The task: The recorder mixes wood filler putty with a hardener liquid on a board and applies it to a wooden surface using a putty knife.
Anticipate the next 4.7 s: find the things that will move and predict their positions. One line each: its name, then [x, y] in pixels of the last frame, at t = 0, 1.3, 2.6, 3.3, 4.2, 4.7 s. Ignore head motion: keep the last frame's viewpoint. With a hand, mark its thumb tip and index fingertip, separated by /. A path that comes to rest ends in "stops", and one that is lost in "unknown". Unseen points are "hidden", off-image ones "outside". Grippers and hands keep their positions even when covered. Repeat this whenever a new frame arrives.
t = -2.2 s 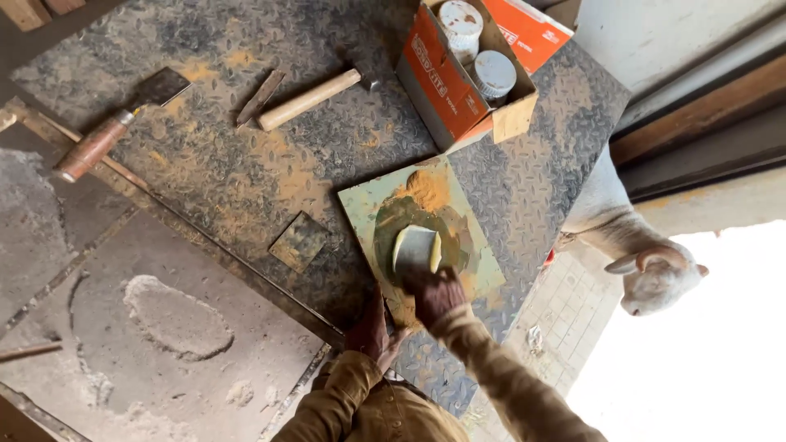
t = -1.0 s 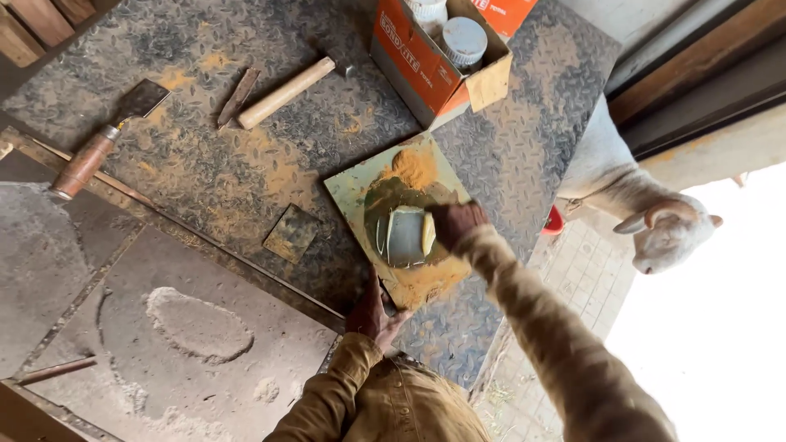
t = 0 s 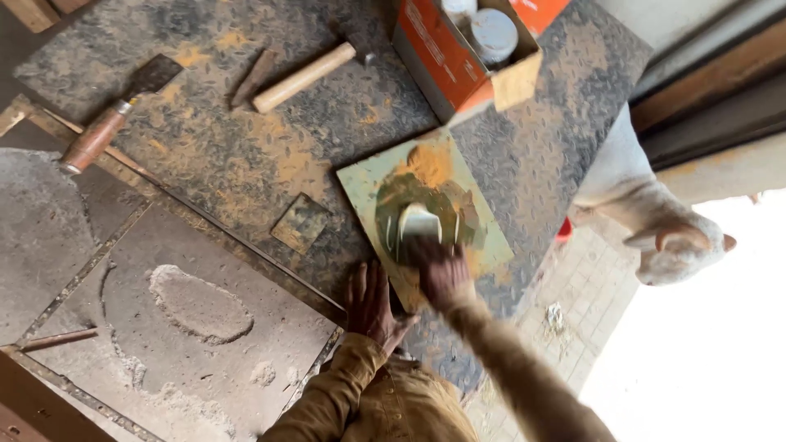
dark flat metal scraper blade: [421, 249] [428, 210] [421, 243] [423, 213] [440, 204] [428, 228]
left hand: [419, 316]/[377, 264] [372, 297]/[359, 256] stops
right hand: [430, 254]/[408, 235] [433, 220]/[414, 211] [427, 242]/[408, 250] [432, 214]/[411, 204] [449, 203]/[434, 200] [420, 231]/[423, 223]

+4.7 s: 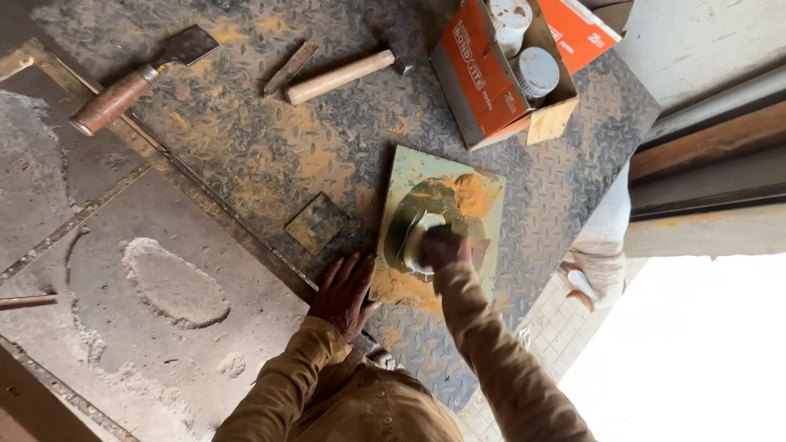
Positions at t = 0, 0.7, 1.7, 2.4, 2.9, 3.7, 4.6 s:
dark flat metal scraper blade: [436, 236] [441, 226] [428, 244] [438, 217] [419, 259] [456, 222] [449, 223]
right hand: [428, 238]/[430, 230] [442, 237]/[433, 229] [440, 259]/[417, 245] [443, 220]/[424, 213] [436, 270]/[410, 276] [460, 220]/[444, 213] [448, 226]/[444, 214]

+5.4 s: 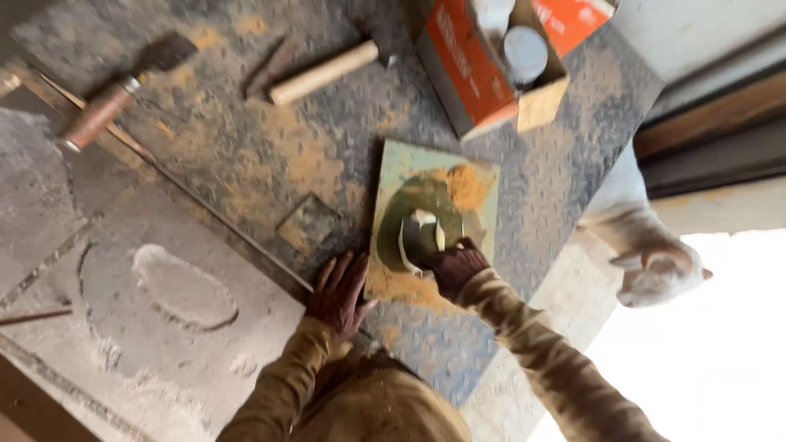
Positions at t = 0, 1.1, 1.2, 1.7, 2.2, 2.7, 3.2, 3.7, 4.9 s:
dark flat metal scraper blade: [425, 254] [439, 224] [422, 223] [436, 202] [446, 220] [439, 229] [446, 247] [443, 273] [439, 281]
left hand: [374, 300]/[365, 258] [371, 302]/[363, 259] [371, 300]/[363, 257] [372, 302]/[364, 257] [373, 301]/[364, 259] [374, 302]/[366, 258] [374, 286]/[361, 258] [410, 221]/[409, 215] [411, 210]/[409, 201]
right hand: [435, 255]/[412, 253] [437, 227]/[418, 217] [434, 231]/[419, 225] [437, 201]/[424, 198] [445, 222]/[433, 216] [448, 230]/[435, 229] [452, 250]/[443, 246] [450, 274]/[445, 268] [445, 284]/[437, 273]

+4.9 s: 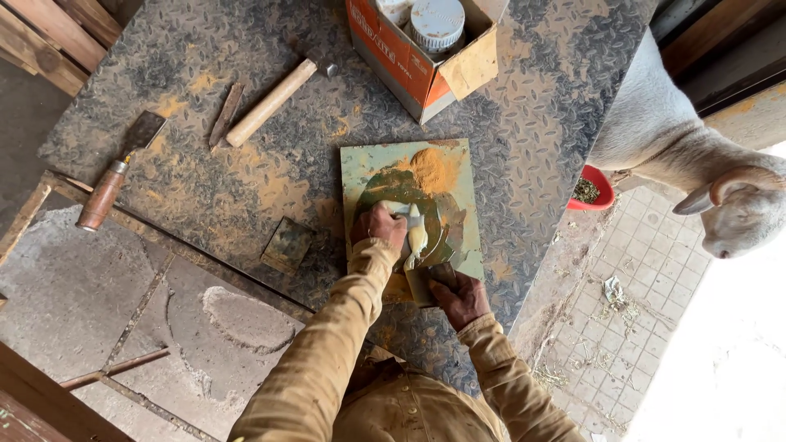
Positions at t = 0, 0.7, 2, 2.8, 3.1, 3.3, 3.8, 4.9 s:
left hand: [400, 218]/[397, 210] [323, 219]/[324, 227] [187, 199]/[179, 165] [208, 230]/[155, 191] [209, 234]/[139, 185] [201, 219]/[159, 188] [210, 245]/[136, 193] [262, 307]/[258, 293]

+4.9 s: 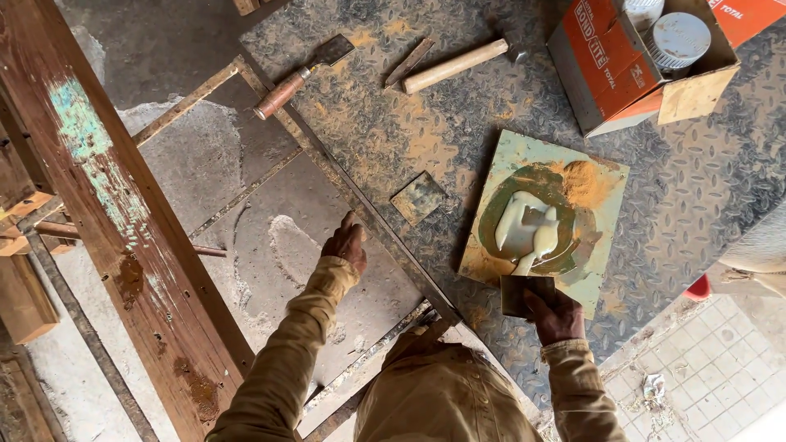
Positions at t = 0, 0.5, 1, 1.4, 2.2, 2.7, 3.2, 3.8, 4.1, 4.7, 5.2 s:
dark flat metal scraper blade: [527, 296] [532, 296] [540, 251] [537, 233] [564, 240] [553, 247] [548, 245] [544, 246] [542, 251] [564, 272] [563, 252]
stained greenish square scraper blade: [419, 198] [419, 198] [419, 198] [419, 198] [414, 204] [475, 222] [523, 249] [522, 254] [521, 244] [524, 228] [539, 242]
left hand: [357, 249]/[359, 236] [369, 272]/[373, 256] [437, 276]/[428, 255] [455, 273]/[446, 241] [414, 220]/[390, 193] [463, 227]/[462, 219] [519, 278]/[528, 259] [514, 277]/[536, 263] [506, 267]/[522, 257] [511, 238]/[529, 231] [522, 248]/[542, 243]
right hand: [529, 296]/[526, 288] [532, 295]/[531, 286] [544, 252]/[541, 245] [534, 231]/[533, 229] [566, 242]/[567, 232] [568, 247]/[561, 244] [561, 247]/[551, 243] [557, 251]/[548, 251] [551, 255]/[541, 251] [576, 277]/[565, 265] [565, 251]/[556, 245]

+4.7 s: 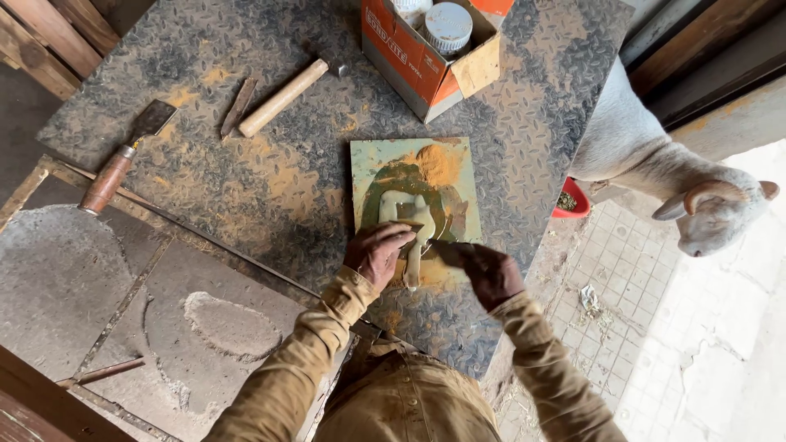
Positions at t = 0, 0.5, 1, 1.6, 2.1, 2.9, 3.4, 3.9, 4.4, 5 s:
dark flat metal scraper blade: [452, 253] [445, 237] [472, 233] [451, 251] [426, 266] [426, 237] [418, 219] [431, 226] [372, 248] [456, 232]
stained greenish square scraper blade: [405, 227] [421, 238] [358, 226] [336, 247] [332, 253] [332, 255] [349, 236] [401, 229] [346, 230] [423, 225]
left hand: [397, 241]/[410, 229] [408, 249]/[422, 238] [356, 234]/[359, 224] [335, 251]/[334, 241] [331, 255]/[331, 246] [331, 257]/[330, 248] [344, 241]/[346, 232] [399, 242]/[407, 232] [341, 239]/[348, 230] [403, 239]/[417, 228]
right hand: [462, 254]/[451, 246] [445, 235]/[438, 232] [481, 226]/[481, 221] [449, 258]/[443, 251] [432, 261]/[430, 258] [423, 240]/[427, 241] [432, 231]/[426, 223] [443, 238]/[424, 224] [391, 268]/[376, 248] [469, 239]/[458, 226]

